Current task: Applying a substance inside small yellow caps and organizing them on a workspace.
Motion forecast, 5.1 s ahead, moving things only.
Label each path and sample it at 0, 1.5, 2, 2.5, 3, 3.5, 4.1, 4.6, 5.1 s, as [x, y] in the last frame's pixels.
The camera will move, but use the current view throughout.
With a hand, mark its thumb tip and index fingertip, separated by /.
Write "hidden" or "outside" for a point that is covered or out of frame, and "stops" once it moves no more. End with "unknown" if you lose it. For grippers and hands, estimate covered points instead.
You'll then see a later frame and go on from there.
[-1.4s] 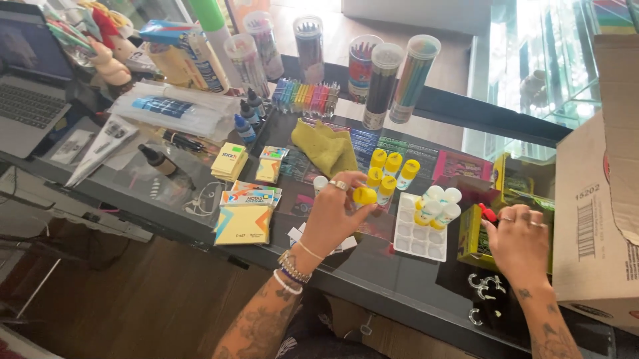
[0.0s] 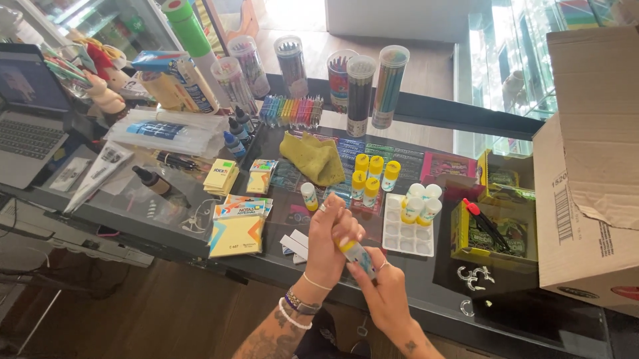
yellow-capped glue bottle: [356, 255] [346, 193] [346, 199] stops
yellow-capped glue bottle: [310, 196] [310, 196] [310, 194] [367, 267] [389, 309] [375, 350] [363, 343] [375, 338] [379, 338]
yellow bottle cap: hidden hidden hidden [392, 264] [398, 301] [456, 301] [456, 316] [428, 326] [416, 315]
left hand: [338, 197]/[337, 222] [355, 203]/[342, 185] [315, 196]/[309, 183] [365, 284]/[355, 262] [397, 345]/[386, 341] outside outside outside/[383, 350] outside
right hand: [352, 265]/[355, 257] [378, 271]/[392, 255] [393, 311]/[401, 300] [367, 251]/[378, 264] [377, 283]/[387, 287] [474, 266]/[436, 279] [471, 281]/[436, 289] [438, 307]/[418, 313] [438, 304]/[406, 303]

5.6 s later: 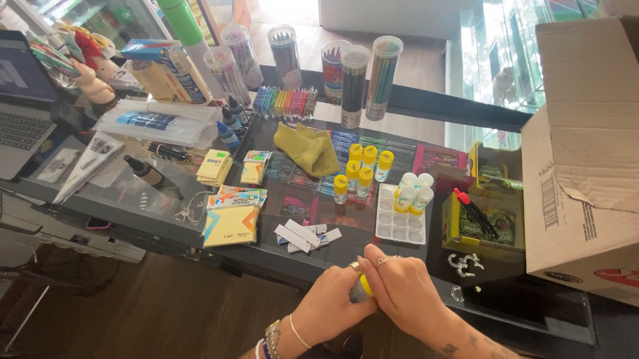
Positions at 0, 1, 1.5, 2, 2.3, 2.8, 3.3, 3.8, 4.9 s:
yellow-capped glue bottle: [363, 287] hidden hidden hidden [391, 341] [376, 344] [355, 344] [358, 345] [384, 269]
yellow bottle cap: [366, 285] [454, 330] hidden hidden hidden [470, 334] [442, 316] [435, 326] [394, 264]
right hand: [365, 266]/[379, 278] [392, 335]/[428, 344] [420, 333]/[388, 310] [411, 348]/[401, 305] [442, 354]/[443, 348] [506, 307]/[440, 332] [463, 284]/[406, 314] [437, 295]/[404, 320] [379, 247]/[393, 262]

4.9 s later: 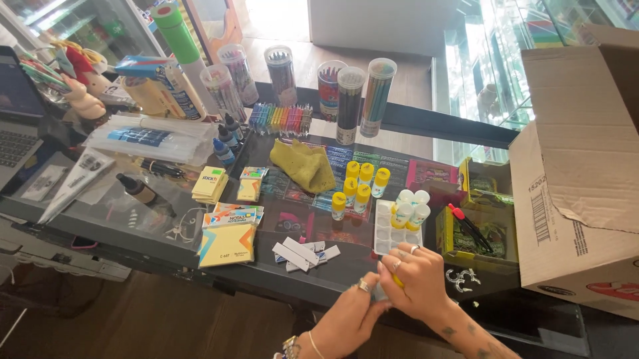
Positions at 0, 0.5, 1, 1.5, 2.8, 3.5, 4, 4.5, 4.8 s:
yellow-capped glue bottle: [387, 286] [358, 219] stops
yellow-capped glue bottle: [380, 182] [380, 182] [380, 182] [380, 182] [380, 182] [380, 182] [380, 182] [458, 195] [444, 198]
bunch of white-bottomed glue bottles: [410, 208] [410, 208] [410, 208] [409, 218] [454, 226] [405, 277] [401, 275] [429, 282] [434, 277]
white plastic compartment tray: [397, 230] [397, 230] [397, 230] [398, 236] [422, 270] [405, 217] stops
yellow bottle cap: [397, 281] [360, 217] [356, 210] stops
right hand: [381, 263]/[395, 278] [356, 226]/[368, 210] [407, 228]/[400, 195] [396, 226]/[409, 211] [435, 219]/[447, 216] [391, 275]/[399, 272] [387, 193]/[398, 159] [452, 199]/[460, 189] [438, 202]/[445, 193]

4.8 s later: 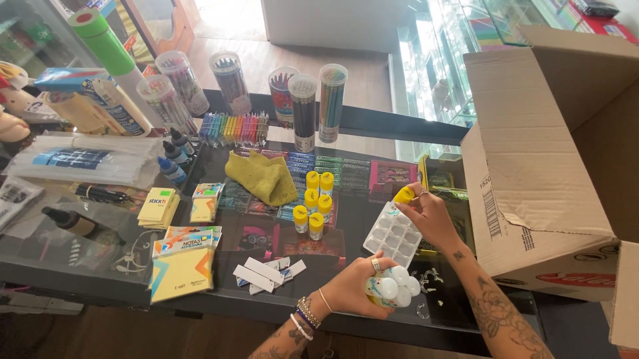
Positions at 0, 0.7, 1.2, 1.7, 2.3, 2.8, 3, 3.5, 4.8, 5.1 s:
yellow-capped glue bottle: [402, 198] [358, 194] stops
yellow-capped glue bottle: [326, 182] [326, 182] [327, 181] [381, 189] [368, 195] stops
yellow-capped glue bottle: [313, 181] [313, 181] [313, 181] [313, 181] [313, 181] [311, 173] [315, 175] [313, 167] [383, 194] [382, 193]
bunch of white-bottomed glue bottles: [392, 288] [375, 273] [371, 261] [338, 284] [346, 285] [355, 291] [352, 292] [349, 287] stops
left hand: [392, 309]/[399, 279] [380, 295]/[383, 266] [383, 285]/[381, 249] [359, 306]/[349, 266] [363, 309]/[356, 276] [369, 312]/[359, 288] [366, 314]/[358, 286] [364, 307]/[356, 280] [362, 313]/[354, 283] [363, 314]/[352, 285]
right hand: [397, 204]/[402, 193] [355, 201]/[355, 183] [328, 185]/[328, 172] [377, 199]/[381, 182] [373, 200]/[370, 176] [321, 169]/[314, 167] [340, 169]/[321, 154] [331, 188]/[311, 180] [381, 207]/[381, 187] [333, 214]/[322, 185]

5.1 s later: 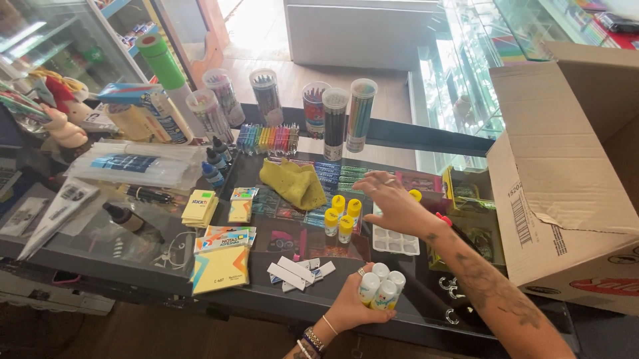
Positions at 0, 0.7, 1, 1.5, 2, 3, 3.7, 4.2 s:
yellow-capped glue bottle: [353, 209] [389, 211] [388, 212] [379, 207] stops
yellow-capped glue bottle: [338, 204] [338, 204] [338, 204] [338, 204] [338, 204] [368, 202] [395, 218] [398, 213]
right hand: [365, 217]/[355, 189] [386, 218]/[389, 200] [388, 217]/[390, 196] [381, 211]/[374, 192] [374, 216]/[363, 184] [362, 210]/[363, 192] [390, 228]/[389, 209] [392, 221]/[398, 205]

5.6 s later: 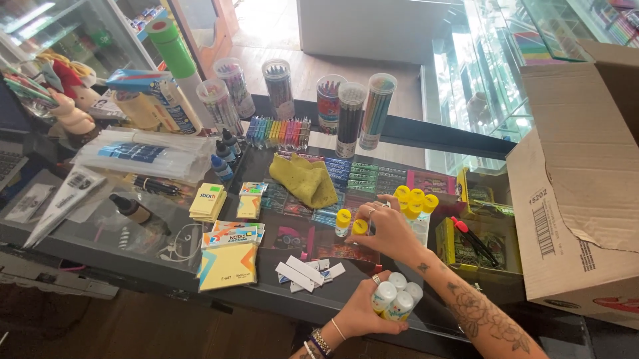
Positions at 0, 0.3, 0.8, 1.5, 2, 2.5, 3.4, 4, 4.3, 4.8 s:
yellow-capped glue bottle: [359, 228] [366, 234] [371, 239] [371, 238] [383, 236] [436, 215] [420, 240] [433, 221] [432, 210] [428, 206]
yellow bottle cap: [359, 227] [366, 233] [371, 238] [371, 237] [383, 236] [436, 215] [420, 245] [435, 220] [432, 209] [428, 204]
right hand: [345, 239]/[361, 225] [343, 238]/[365, 224] [347, 244]/[371, 233] [348, 243]/[373, 235] [362, 236]/[387, 233] [416, 218]/[442, 204] [416, 201]/[417, 185] [424, 227]/[432, 214] [428, 218]/[435, 201] [396, 223]/[404, 197]

